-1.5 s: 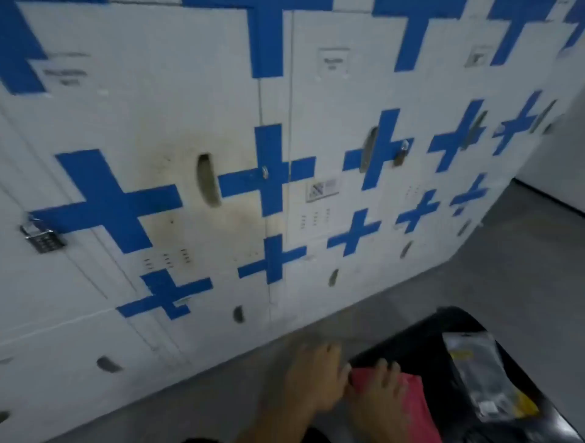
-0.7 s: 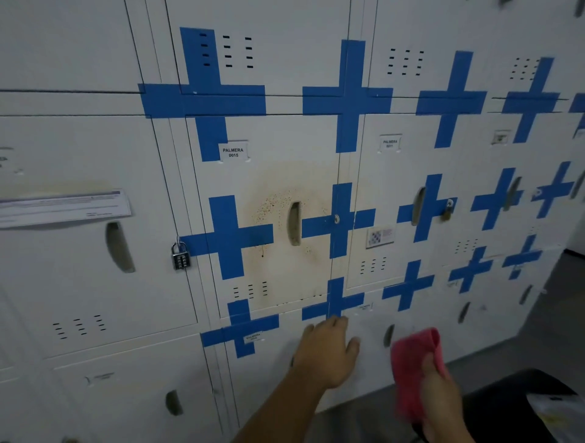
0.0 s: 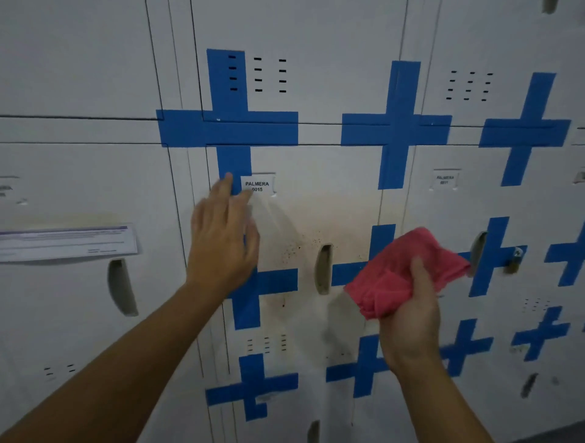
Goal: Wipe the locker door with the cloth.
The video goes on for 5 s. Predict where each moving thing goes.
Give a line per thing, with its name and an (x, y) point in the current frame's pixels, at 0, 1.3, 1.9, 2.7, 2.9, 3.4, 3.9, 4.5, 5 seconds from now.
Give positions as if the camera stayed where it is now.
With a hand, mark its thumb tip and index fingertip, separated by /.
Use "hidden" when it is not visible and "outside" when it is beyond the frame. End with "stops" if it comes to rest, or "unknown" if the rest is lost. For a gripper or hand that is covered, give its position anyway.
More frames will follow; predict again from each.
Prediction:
pink cloth: (402, 272) (307, 211) (304, 204) (278, 274) (281, 274) (287, 278) (290, 267) (299, 254) (279, 310)
left hand: (251, 222)/(246, 191) (257, 211)/(246, 169) (237, 230)/(235, 192) (237, 226)/(231, 187) (237, 226)/(231, 187) (237, 227)/(231, 187) (239, 227)/(232, 187) (249, 251)/(233, 215) (243, 249)/(233, 215)
right hand: (414, 258)/(405, 250) (279, 236)/(300, 196) (275, 227)/(295, 185) (248, 303)/(262, 263) (253, 303)/(267, 261) (260, 307)/(275, 264) (264, 298)/(283, 255) (276, 284)/(291, 241) (253, 336)/(262, 299)

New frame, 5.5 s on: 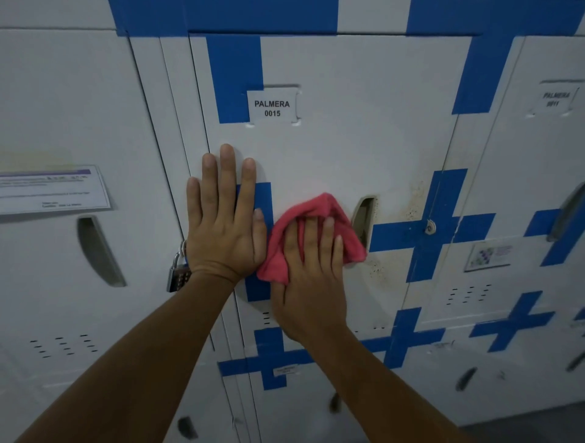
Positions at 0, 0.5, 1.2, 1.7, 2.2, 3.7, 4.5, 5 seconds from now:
pink cloth: (311, 237) (310, 293) (310, 265) (320, 175) (326, 243) (359, 287) (347, 243) (340, 182)
right hand: (277, 264)/(296, 219) (285, 323)/(290, 280) (279, 297)/(293, 250) (289, 209)/(313, 153) (301, 277)/(328, 225) (331, 309)/(354, 269) (311, 270)/(345, 227) (299, 206)/(335, 153)

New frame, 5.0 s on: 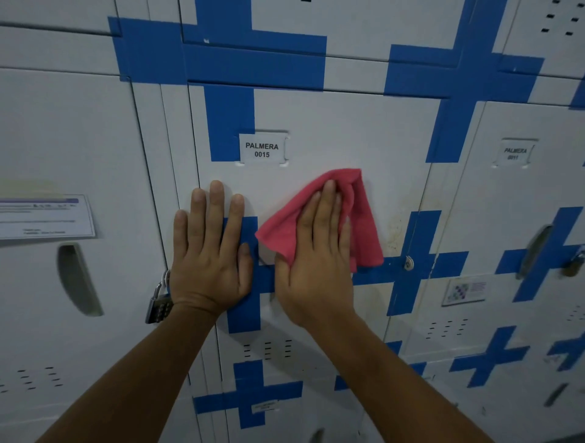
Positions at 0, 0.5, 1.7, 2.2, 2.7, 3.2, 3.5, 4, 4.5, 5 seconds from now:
pink cloth: (324, 219) (289, 319) (325, 224) (358, 223) (360, 215) (360, 216) (402, 223) (382, 226) (371, 303) (387, 200)
left hand: (247, 238)/(231, 191) (244, 239)/(229, 191) (246, 238)/(230, 191) (246, 236)/(230, 189) (309, 190)/(304, 137) (309, 192)/(305, 138) (306, 192)/(306, 136) stops
right hand: (284, 240)/(320, 192) (265, 360)/(276, 300) (289, 249)/(326, 198) (320, 234)/(371, 189) (322, 240)/(359, 186) (315, 227)/(367, 183) (379, 224)/(433, 192) (358, 232)/(405, 191) (344, 304)/(396, 279) (349, 211)/(403, 166)

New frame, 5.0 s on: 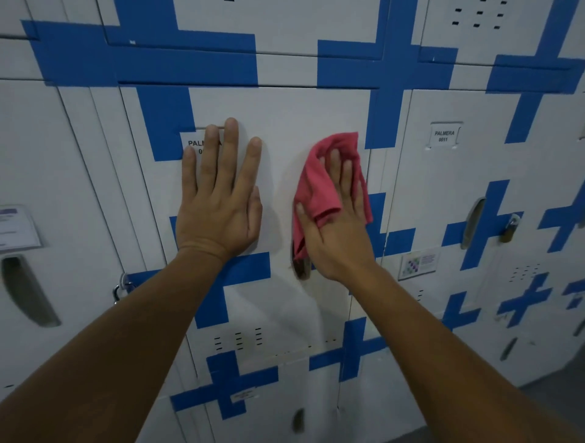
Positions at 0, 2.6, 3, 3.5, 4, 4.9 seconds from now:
pink cloth: (329, 186) (302, 297) (330, 198) (350, 196) (345, 192) (277, 307)
left hand: (254, 183)/(247, 131) (253, 184)/(246, 133) (255, 184)/(249, 133) (254, 184)/(248, 132) (252, 183)/(247, 133) (223, 214)/(216, 169)
right hand: (298, 200)/(338, 153) (265, 287)/(274, 296) (292, 192)/(322, 179) (322, 195)/(364, 175) (320, 198)/(360, 159) (249, 339)/(267, 291)

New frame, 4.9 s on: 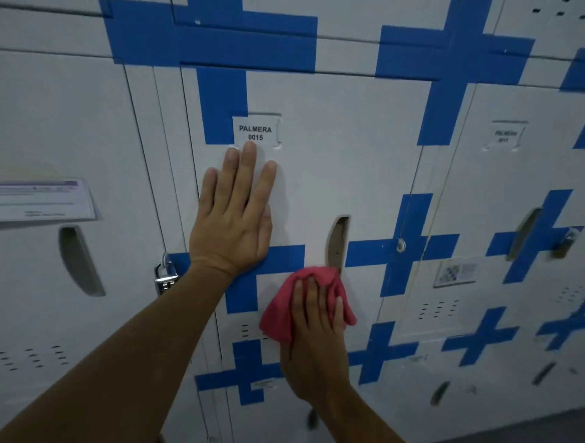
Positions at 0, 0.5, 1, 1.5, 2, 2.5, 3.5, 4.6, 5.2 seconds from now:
pink cloth: (306, 301) (318, 244) (322, 209) (339, 215) (351, 277) (352, 288) (362, 208) (356, 255) (354, 260)
right hand: (277, 330)/(297, 285) (280, 279)/(304, 226) (293, 235)/(317, 180) (320, 237)/(339, 186) (331, 291)/(350, 257) (326, 302)/(351, 267) (327, 220)/(367, 177) (330, 283)/(346, 237) (312, 281)/(340, 242)

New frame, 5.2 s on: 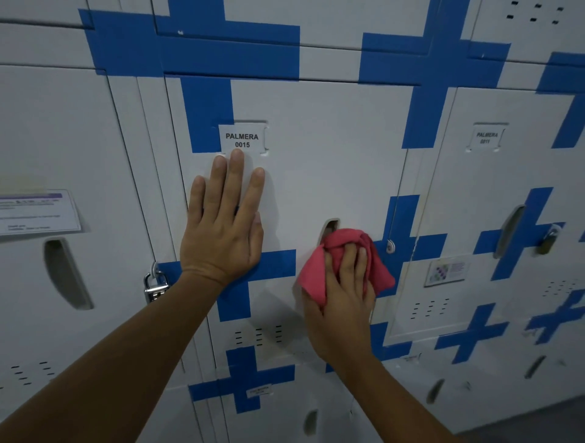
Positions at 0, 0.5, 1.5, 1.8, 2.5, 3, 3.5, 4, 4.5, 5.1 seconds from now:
pink cloth: (345, 263) (337, 259) (317, 287) (336, 263) (341, 257) (312, 299) (319, 297) (318, 290) (308, 297) (315, 296)
right hand: (304, 285)/(331, 245) (298, 285)/(328, 233) (315, 269)/(313, 267) (292, 283)/(336, 243) (300, 280)/(331, 239) (316, 279)/(326, 277) (313, 288)/(327, 277) (304, 312)/(325, 266) (319, 265)/(323, 265) (305, 280)/(322, 270)

